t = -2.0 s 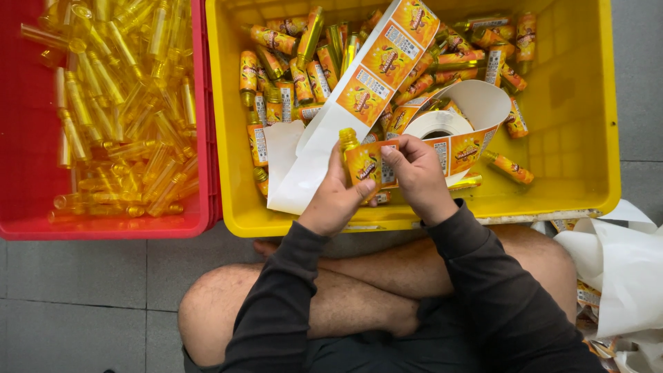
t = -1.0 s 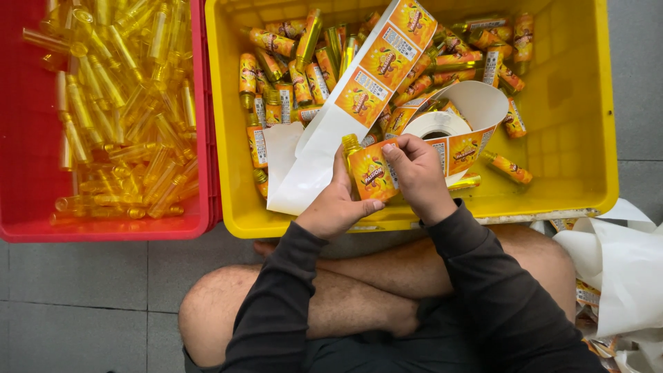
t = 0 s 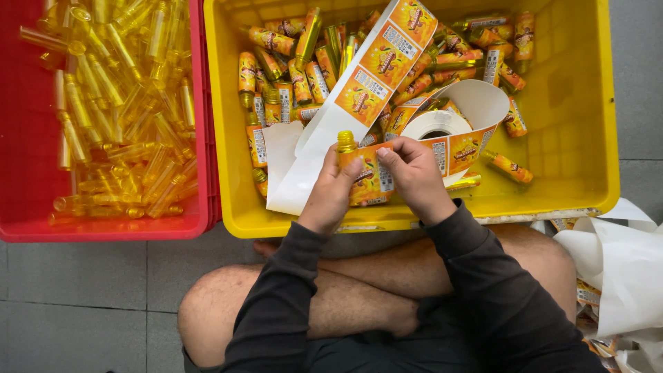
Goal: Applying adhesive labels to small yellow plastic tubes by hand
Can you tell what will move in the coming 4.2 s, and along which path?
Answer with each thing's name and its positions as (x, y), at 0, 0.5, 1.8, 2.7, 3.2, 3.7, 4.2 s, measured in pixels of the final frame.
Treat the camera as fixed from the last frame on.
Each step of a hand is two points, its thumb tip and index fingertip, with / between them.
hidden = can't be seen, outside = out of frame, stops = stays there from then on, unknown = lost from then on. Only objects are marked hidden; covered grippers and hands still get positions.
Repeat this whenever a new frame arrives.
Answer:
left hand: (355, 160)/(358, 142) (371, 197)/(352, 139) (371, 198)/(365, 152) (367, 202)/(358, 148) (359, 164)/(361, 152) (367, 184)/(360, 151) (367, 178)/(364, 153)
right hand: (382, 150)/(379, 158) (385, 147)/(381, 155) (381, 152)/(376, 158) (380, 152)/(376, 159) (371, 162)/(368, 165) (379, 151)/(372, 158) (380, 151)/(374, 158)

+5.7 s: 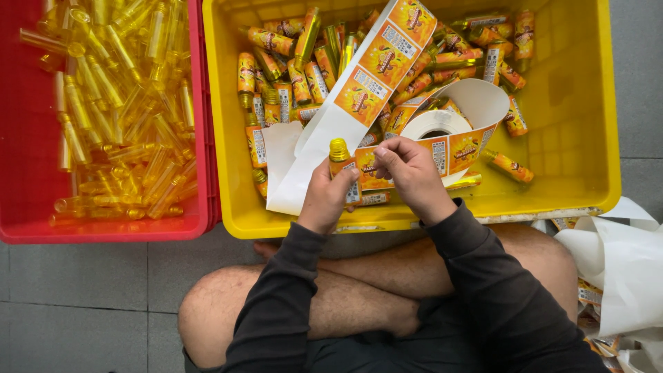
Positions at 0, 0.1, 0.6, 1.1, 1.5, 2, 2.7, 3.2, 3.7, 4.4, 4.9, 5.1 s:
yellow plastic tube with orange label: (344, 173) (342, 173) (348, 169) (343, 173) (346, 172) (343, 171) (338, 170) (336, 163) (344, 159) (339, 158) (342, 164) (349, 165)
left hand: (353, 172)/(357, 167) (351, 165)/(354, 165) (355, 190)/(359, 164) (351, 168)/(352, 171) (359, 181)/(358, 169) (352, 183)/(354, 166) (350, 186)/(348, 169) (349, 179)/(339, 153) (355, 166)/(350, 150) (360, 184)/(332, 142) (365, 154)/(358, 170) (369, 158)/(360, 178)

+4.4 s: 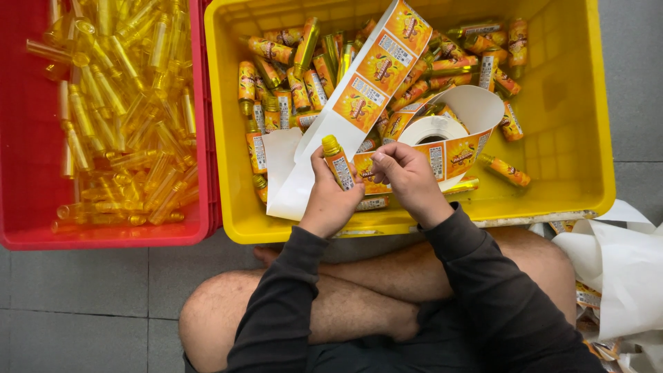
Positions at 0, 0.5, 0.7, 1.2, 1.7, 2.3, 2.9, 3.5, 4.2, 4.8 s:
yellow plastic tube with orange label: (338, 164) (340, 169) (347, 170) (274, 55) stops
label roll with trailing backing strip: (432, 138) (432, 138) (432, 138) (432, 138) (437, 141) (436, 144) (434, 143) (434, 143) (431, 149) (425, 153)
orange adhesive label: (360, 104) (360, 104) (360, 104) (360, 104) (370, 111) (360, 149) (347, 138) (359, 157) (354, 173) (470, 122)
left hand: (358, 189)/(330, 148) (363, 160)/(357, 175) (366, 163)/(358, 184) (320, 162)/(293, 130) (341, 191)/(340, 144) (348, 180)/(329, 151) (347, 189)/(358, 184) (332, 188)/(350, 173) (336, 193)/(355, 176) (311, 179)/(310, 130)
right hand: (377, 154)/(372, 161) (377, 155)/(372, 161) (377, 155)/(372, 162) (376, 155)/(372, 162) (383, 145)/(396, 122) (379, 169)/(375, 147) (352, 177)/(351, 165) (376, 158)/(364, 157) (361, 175)/(352, 171) (478, 123)/(470, 115)

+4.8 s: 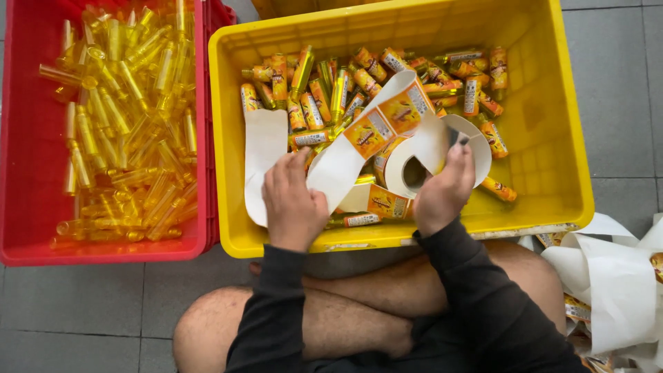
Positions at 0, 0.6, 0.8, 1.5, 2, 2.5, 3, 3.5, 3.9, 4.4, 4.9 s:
orange adhesive label: (454, 140) (336, 204) (310, 209) (232, 195) (264, 233) (366, 212) (371, 168) (361, 168) stops
small translucent yellow plastic tube: hidden hidden hidden hidden hidden hidden (264, 183) (304, 176) (313, 180) (309, 180) (314, 182)
left hand: (306, 193)/(306, 147) (323, 219)/(322, 170) (297, 217)/(293, 168) (194, 193)/(195, 188) (191, 191)/(195, 191) (196, 201)/(189, 199) (280, 190)/(262, 172) (311, 185)/(300, 163) (311, 187)/(302, 163) (316, 186)/(298, 165) (310, 187)/(305, 164)
right hand: (460, 140)/(453, 134) (345, 198)/(344, 201) (325, 194)/(332, 211) (239, 181)/(233, 175) (276, 226)/(271, 214) (382, 206)/(377, 189) (376, 177)/(383, 149) (360, 175)/(369, 148) stops

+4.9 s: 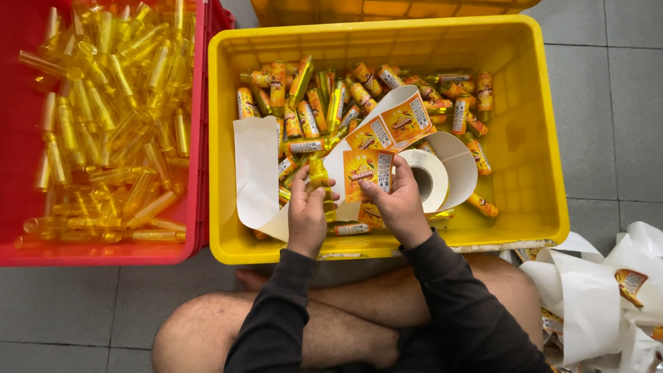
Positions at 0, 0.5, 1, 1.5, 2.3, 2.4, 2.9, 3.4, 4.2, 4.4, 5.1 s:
orange adhesive label: (368, 175) (363, 178) (359, 179) (356, 182) (353, 183) (352, 185) (351, 187) (347, 187) stops
left hand: (319, 189)/(313, 166) (319, 185)/(311, 162) (323, 187)/(312, 162) (316, 187)/(312, 161) (317, 183)/(315, 161) (314, 182)/(313, 160) (315, 183)/(312, 161) (316, 183)/(313, 160) (326, 190)/(309, 159) (328, 192)/(311, 160) (337, 192)/(321, 159)
right hand: (366, 183)/(378, 156) (361, 187)/(373, 156) (360, 192)/(370, 158) (357, 195)/(368, 161) (354, 197)/(364, 161) (353, 198)/(363, 162) (351, 200)/(359, 162) (350, 201)/(358, 162) (347, 205)/(354, 166) (346, 205)/(353, 166) (352, 198)/(356, 166)

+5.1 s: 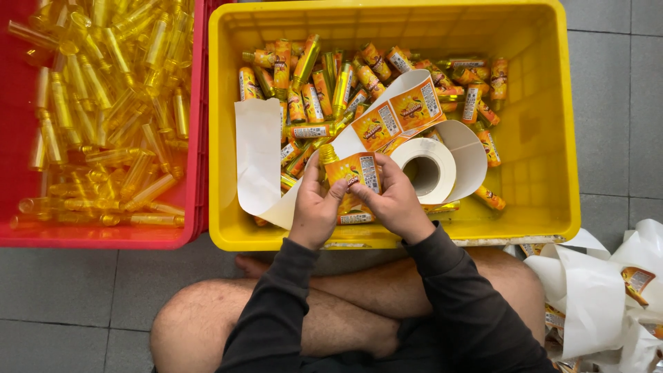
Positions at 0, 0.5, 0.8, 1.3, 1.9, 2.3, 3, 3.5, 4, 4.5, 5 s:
orange adhesive label: (352, 179) (353, 187) (358, 186) (357, 191) (360, 194) (360, 196) (359, 190) (353, 188) (327, 184) (333, 186) (431, 109)
small translucent yellow plastic tube: (335, 178) (333, 184) (343, 182) (342, 187) (355, 191) (357, 192) (357, 185) (350, 183) (321, 180) (326, 183) (431, 109)
left hand: (343, 183)/(328, 148) (333, 175)/(330, 149) (356, 197)/(336, 151) (330, 174)/(338, 153) (345, 181)/(351, 157) (346, 183)/(355, 165) (362, 192)/(354, 167) (352, 187)/(349, 164) (309, 167)/(311, 160) (319, 162)/(320, 167) (329, 178)/(305, 144)
right hand: (360, 189)/(364, 156) (368, 171)/(360, 170) (377, 164)/(368, 169) (374, 165)/(365, 173) (371, 166)/(364, 175) (370, 170)/(362, 177) (370, 170)/(365, 177) (356, 177)/(360, 167) (343, 201)/(346, 175) (341, 206)/(338, 182) (418, 138)/(428, 120)

